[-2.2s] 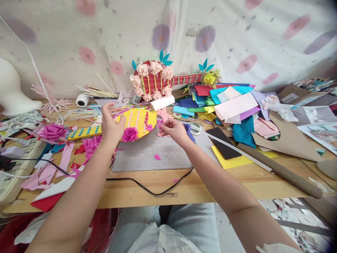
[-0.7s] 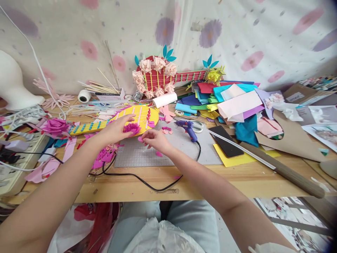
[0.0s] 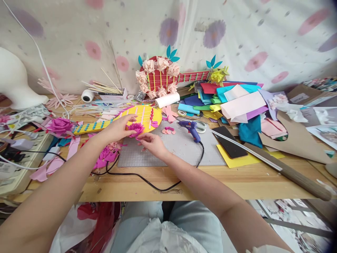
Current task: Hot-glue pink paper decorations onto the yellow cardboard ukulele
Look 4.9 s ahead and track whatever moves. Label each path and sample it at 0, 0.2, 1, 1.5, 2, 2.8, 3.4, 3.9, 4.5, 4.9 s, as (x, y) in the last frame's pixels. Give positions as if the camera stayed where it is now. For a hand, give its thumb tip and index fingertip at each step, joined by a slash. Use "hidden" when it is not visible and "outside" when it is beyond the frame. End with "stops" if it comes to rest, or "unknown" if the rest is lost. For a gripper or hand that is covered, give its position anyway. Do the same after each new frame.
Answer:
small pink paper petal: (162, 154) (162, 154) (162, 154) hidden hidden (160, 150) (165, 141) (163, 140) stops
left hand: (138, 131)/(138, 117) (138, 132)/(138, 117) (133, 137)/(139, 118) (133, 135)/(140, 119) (129, 133)/(138, 119) (162, 153)/(159, 152) (167, 145)/(163, 138) (165, 141)/(158, 137) stops
right hand: (141, 141)/(137, 139) (140, 141)/(136, 139) (140, 142)/(138, 137) (143, 139)/(140, 134) (153, 137)/(152, 135) (165, 149)/(166, 146) (167, 142)/(168, 137) (164, 142)/(165, 134) (163, 139)/(164, 134) (162, 139)/(165, 137)

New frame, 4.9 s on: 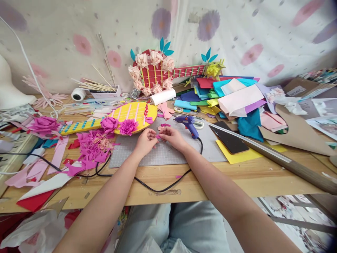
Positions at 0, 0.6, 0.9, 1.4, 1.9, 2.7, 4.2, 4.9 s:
blue hot glue gun: (189, 123) (189, 123) (189, 123) (189, 123) (189, 123) (189, 123) (191, 123) (182, 128)
left hand: (159, 138)/(155, 134) (159, 139)/(155, 134) (158, 139)/(156, 134) (157, 139)/(156, 131) (153, 134)/(153, 130) (160, 135)/(156, 133) (160, 132)/(156, 135) (160, 132)/(156, 135)
right hand: (158, 135)/(160, 134) (163, 132)/(163, 131) (165, 127)/(167, 126) (161, 132)/(159, 129) (161, 133)/(160, 130) (161, 132)/(160, 128) (184, 127)/(184, 131) (175, 134)/(181, 137)

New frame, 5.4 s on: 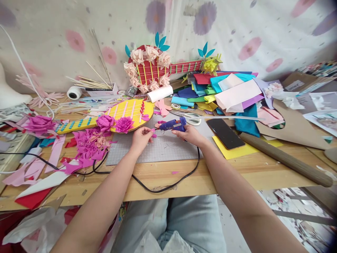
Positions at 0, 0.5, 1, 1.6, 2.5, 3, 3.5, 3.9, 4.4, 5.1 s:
blue hot glue gun: (177, 125) (177, 124) (185, 119) stops
small pink paper petal: (153, 130) (154, 131) (156, 132) (156, 135) (161, 135) (166, 132) (160, 118) (140, 114) (132, 120) (129, 129)
left hand: (156, 130)/(152, 132) (157, 131)/(153, 133) (159, 132)/(154, 133) (158, 137)/(152, 127) (160, 137)/(154, 128) (149, 131)/(146, 123) (141, 123)/(138, 120) (128, 122)/(129, 124) (127, 133)/(129, 131) (126, 137)/(130, 136)
right hand: (171, 131)/(178, 134) (171, 130)/(177, 132) (179, 122)/(183, 124) (182, 133)/(193, 132) (164, 135)/(166, 132) (166, 130)/(171, 128) (160, 116)/(166, 114) (142, 114)/(145, 111) (133, 120)/(136, 120) (132, 126)/(132, 127)

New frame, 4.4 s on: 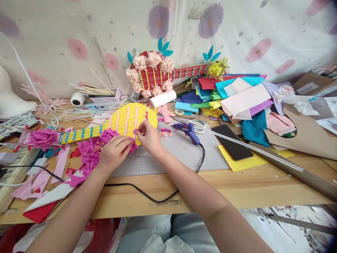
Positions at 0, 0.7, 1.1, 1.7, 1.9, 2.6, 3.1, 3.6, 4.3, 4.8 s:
small pink paper petal: (135, 131) (133, 140) (133, 141) (133, 143) (133, 143) hidden hidden hidden hidden hidden
left hand: (130, 144)/(133, 143) (129, 149)/(134, 147) (129, 150)/(134, 148) (129, 149)/(134, 148) (129, 149)/(134, 147) (130, 143)/(134, 141) (157, 148)/(160, 144) (156, 145)/(158, 145) stops
right hand: (137, 131)/(140, 131) (135, 137)/(136, 137) (136, 139)/(135, 139) (138, 143)/(135, 138) (140, 141)/(134, 136) (155, 135)/(152, 133) (184, 146)/(186, 148) (190, 137)/(199, 136) (182, 135)/(188, 135) (187, 138)/(196, 139)

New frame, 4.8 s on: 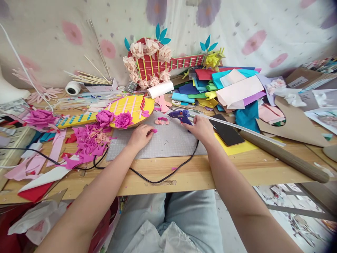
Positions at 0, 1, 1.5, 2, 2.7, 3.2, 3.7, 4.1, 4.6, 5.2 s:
left hand: (153, 132)/(155, 132) (152, 133)/(154, 131) (151, 132)/(154, 131) (152, 132)/(155, 130) (151, 132)/(154, 130) (153, 132)/(156, 128) (152, 131)/(154, 127) (151, 133)/(155, 127) (154, 132)/(156, 127) (152, 128)/(152, 126)
right hand: (182, 125)/(191, 126) (159, 130)/(155, 126) (159, 130)/(155, 127) (159, 130)/(156, 126) (160, 129)/(158, 126) (158, 129)/(161, 124) (156, 133)/(156, 125) (158, 129)/(161, 123) (155, 136)/(158, 127) (155, 131)/(156, 125)

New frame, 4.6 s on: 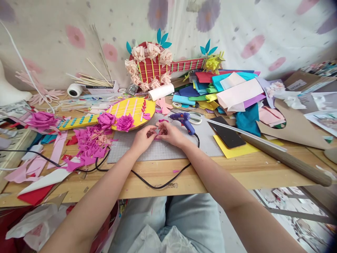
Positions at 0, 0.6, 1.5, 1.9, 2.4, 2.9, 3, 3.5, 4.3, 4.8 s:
blue hot glue gun: (184, 119) (184, 119) (183, 119) (185, 120) (175, 129) (174, 129) (174, 129) (175, 128) (179, 128) (186, 118)
left hand: (156, 134)/(157, 129) (153, 130)/(153, 128) (152, 131)/(150, 125) (153, 129)/(150, 125) (152, 129)/(150, 125) (152, 129)/(150, 125) (152, 129)/(150, 125) (153, 129)/(150, 126) (153, 129)/(150, 126) (154, 133)/(154, 126)
right hand: (156, 138)/(159, 129) (156, 133)/(157, 127) (183, 127)/(189, 125) (176, 128)/(178, 129) (169, 134)/(169, 132) (169, 135)/(168, 133) (168, 136)/(169, 134) (169, 135)/(168, 132) (173, 133)/(174, 132) (179, 120)/(184, 124)

